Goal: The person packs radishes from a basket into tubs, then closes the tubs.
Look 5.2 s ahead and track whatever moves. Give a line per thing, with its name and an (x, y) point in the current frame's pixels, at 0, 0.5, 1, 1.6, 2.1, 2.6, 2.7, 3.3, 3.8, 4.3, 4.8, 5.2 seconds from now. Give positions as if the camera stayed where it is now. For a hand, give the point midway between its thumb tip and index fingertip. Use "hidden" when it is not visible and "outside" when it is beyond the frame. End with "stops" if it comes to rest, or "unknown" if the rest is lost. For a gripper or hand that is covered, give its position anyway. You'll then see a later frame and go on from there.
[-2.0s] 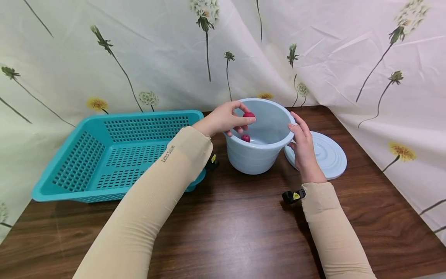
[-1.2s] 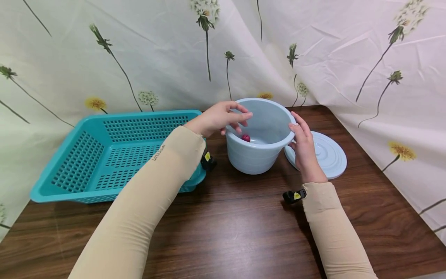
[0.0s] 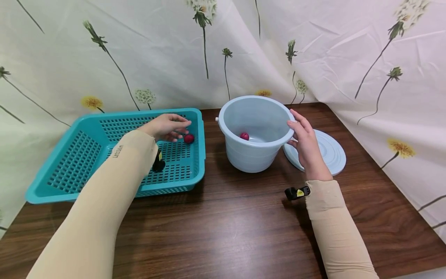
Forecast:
small red radish: (189, 139) (189, 139) (190, 137) (190, 142) (190, 142) (190, 142) (190, 142) (188, 130) (190, 107) (205, 101) (221, 96) (245, 101)
left hand: (181, 123) (182, 132) (183, 136) (179, 139) (179, 138) (181, 142) (181, 142) (179, 130) (182, 107) (196, 101) (212, 96) (236, 101)

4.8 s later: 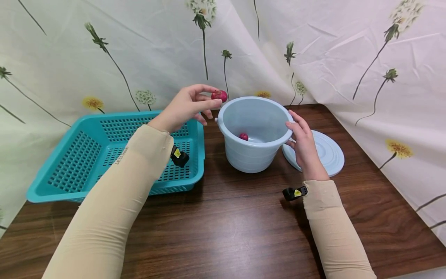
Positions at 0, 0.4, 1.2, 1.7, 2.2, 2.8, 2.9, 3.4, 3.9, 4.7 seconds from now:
small red radish: (220, 96) (243, 100) (261, 109) hidden hidden hidden hidden hidden hidden hidden
left hand: (211, 96) (234, 101) (254, 110) (250, 112) (254, 111) (266, 114) (271, 121) (300, 153) (286, 138) (280, 136)
right hand: (278, 115) (279, 115) (279, 114) (279, 115) (281, 113) (317, 109) (322, 110) (338, 116) (336, 128) unknown

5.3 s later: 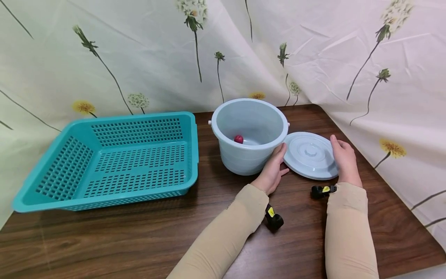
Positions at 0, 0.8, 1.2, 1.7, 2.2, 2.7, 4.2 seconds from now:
round light blue lid: (311, 155) (320, 144) (328, 136) (326, 127) (312, 119) (298, 113) (248, 117)
left hand: (275, 142) (299, 144) (313, 143) (310, 134) (281, 113) (252, 102) (199, 104)
right hand: (328, 138) (345, 126) (352, 121) (356, 113) (351, 107) (342, 102) (288, 107)

